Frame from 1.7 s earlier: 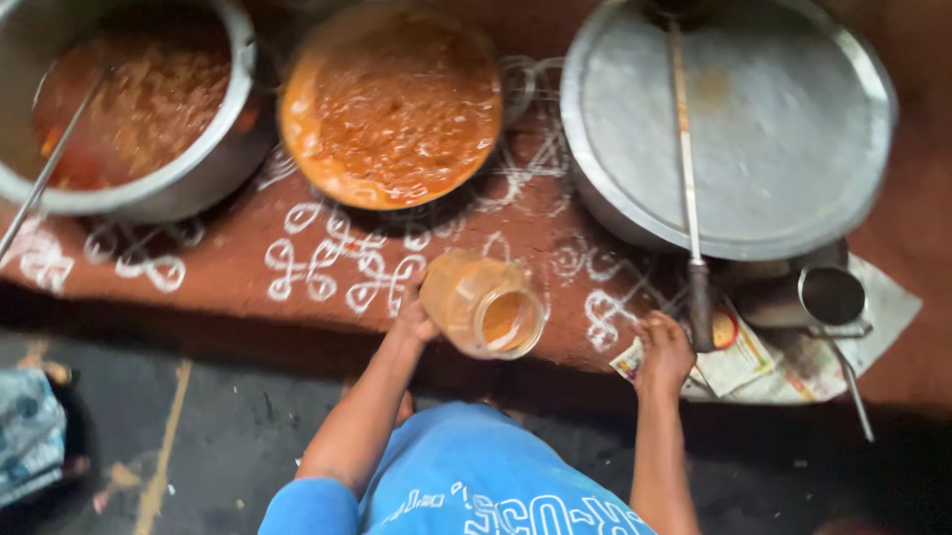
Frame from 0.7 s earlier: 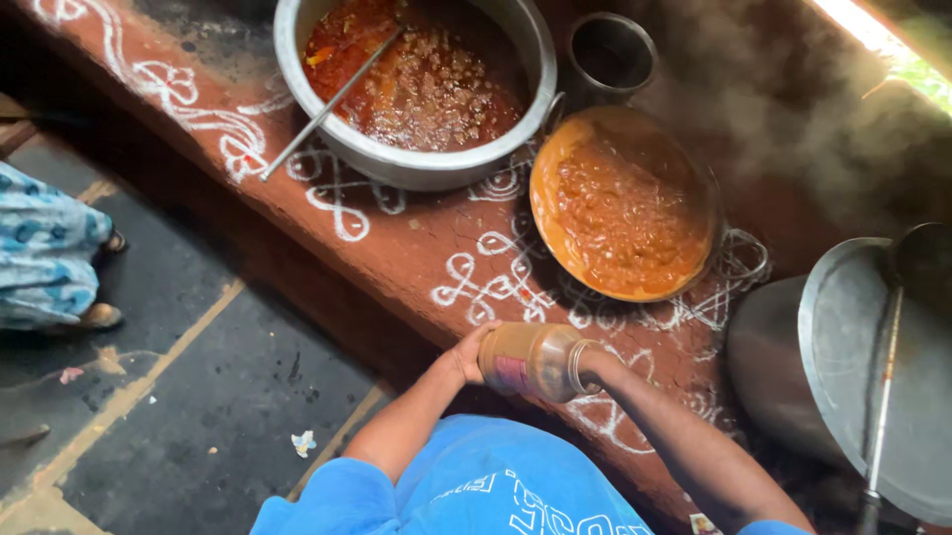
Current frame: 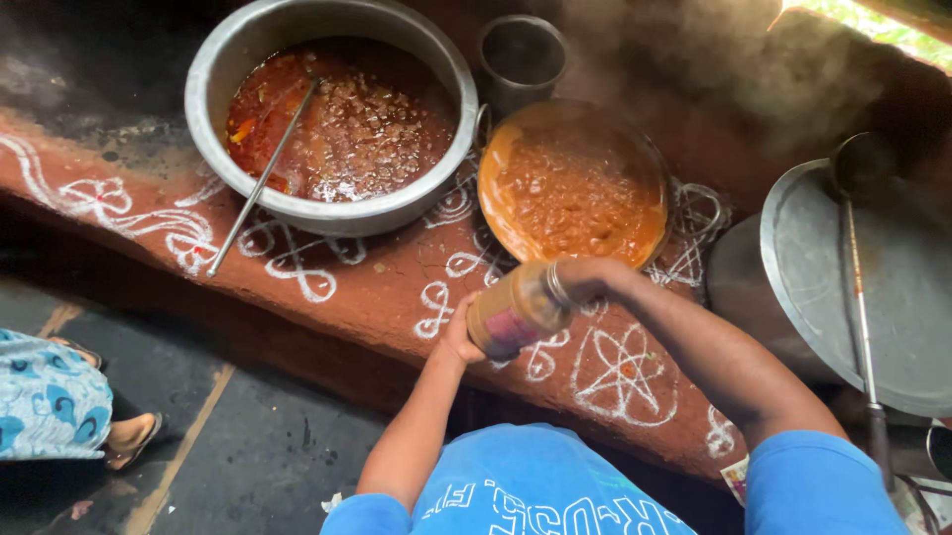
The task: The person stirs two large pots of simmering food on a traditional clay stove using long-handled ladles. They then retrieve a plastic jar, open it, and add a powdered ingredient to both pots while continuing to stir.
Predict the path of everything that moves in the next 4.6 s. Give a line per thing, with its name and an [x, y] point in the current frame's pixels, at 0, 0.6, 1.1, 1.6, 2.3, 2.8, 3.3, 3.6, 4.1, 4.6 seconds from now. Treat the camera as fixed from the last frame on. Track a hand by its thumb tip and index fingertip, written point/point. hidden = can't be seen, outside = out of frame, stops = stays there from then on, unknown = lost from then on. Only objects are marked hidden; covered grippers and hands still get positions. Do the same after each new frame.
clear plastic jar of brown spice powder: [518, 311] [524, 285] [445, 342] [427, 350] [420, 332] [393, 320] [402, 319] [413, 317] [433, 311] [438, 296]
left hand: [477, 285]/[511, 288] [479, 272]/[510, 270] [395, 329]/[419, 320] [378, 341]/[406, 328] [370, 314]/[403, 308] [345, 296]/[379, 294] [352, 299]/[388, 294] [367, 301]/[403, 295] [382, 295]/[416, 288] [382, 278]/[415, 272]
right hand: [546, 318]/[534, 321] [587, 237]/[575, 230] [611, 149]/[608, 151] [629, 186]/[630, 191] [601, 129]/[598, 132] [696, 158]/[694, 161] [628, 124]/[625, 125] [657, 153]/[671, 135] [596, 188]/[611, 168] [460, 295]/[449, 309]

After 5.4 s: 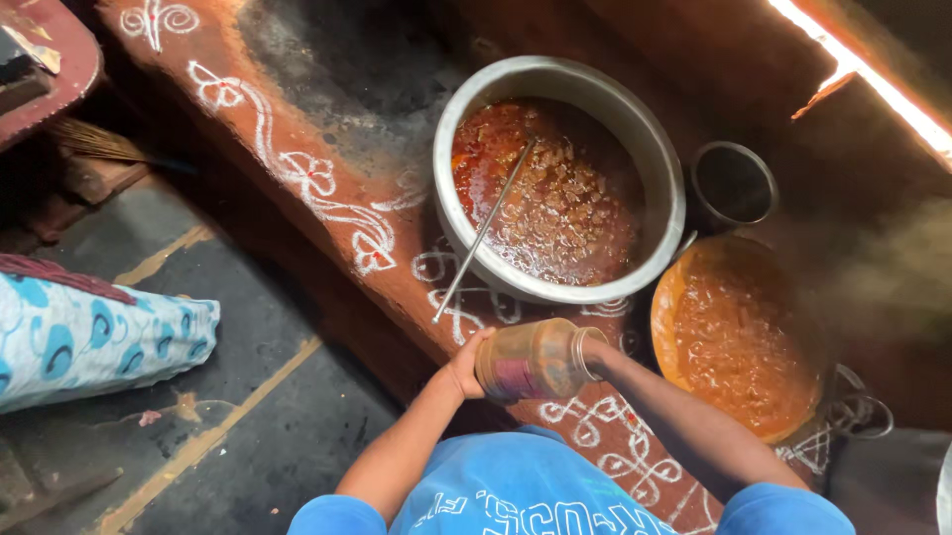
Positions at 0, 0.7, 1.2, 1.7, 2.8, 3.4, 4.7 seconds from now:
clear plastic jar of brown spice powder: [535, 361] [538, 358] [547, 353] [544, 360] [541, 296] [539, 296] [544, 346]
left hand: [495, 323]/[527, 337] [494, 320]/[522, 330] [502, 311]/[530, 317] [504, 315]/[530, 329] [496, 258]/[520, 259] [495, 258]/[520, 264] [510, 295]/[533, 307]
right hand: [544, 378]/[534, 386] [536, 374]/[525, 381] [546, 367]/[535, 372] [539, 376]/[528, 383] [524, 313]/[513, 318] [527, 304]/[516, 306] [542, 369]/[532, 370]

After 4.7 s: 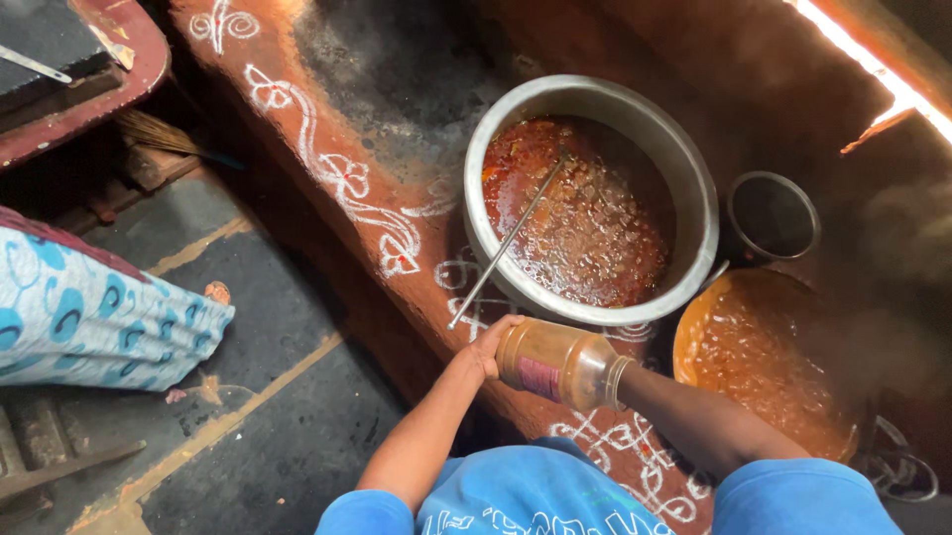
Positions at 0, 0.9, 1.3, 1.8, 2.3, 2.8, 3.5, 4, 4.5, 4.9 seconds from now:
clear plastic jar of brown spice powder: [559, 364] [551, 344] [549, 347] [549, 346] [546, 340] [544, 314] [578, 208] [562, 217] [566, 206] [516, 204]
left hand: [529, 309]/[552, 324] [512, 296]/[538, 311] [509, 299]/[532, 307] [508, 301]/[533, 307] [501, 300]/[528, 309] [497, 289]/[535, 292] [517, 193]/[554, 188] [512, 195]/[543, 194] [515, 182]/[542, 181] [462, 186]/[496, 183]
right hand: [556, 387]/[546, 387] [531, 360]/[521, 359] [526, 365]/[515, 364] [528, 364]/[519, 363] [529, 356]/[520, 354] [575, 314]/[566, 313] [619, 204]/[606, 206] [608, 219]/[599, 208] [650, 178]/[645, 168] [625, 230]/[642, 238]

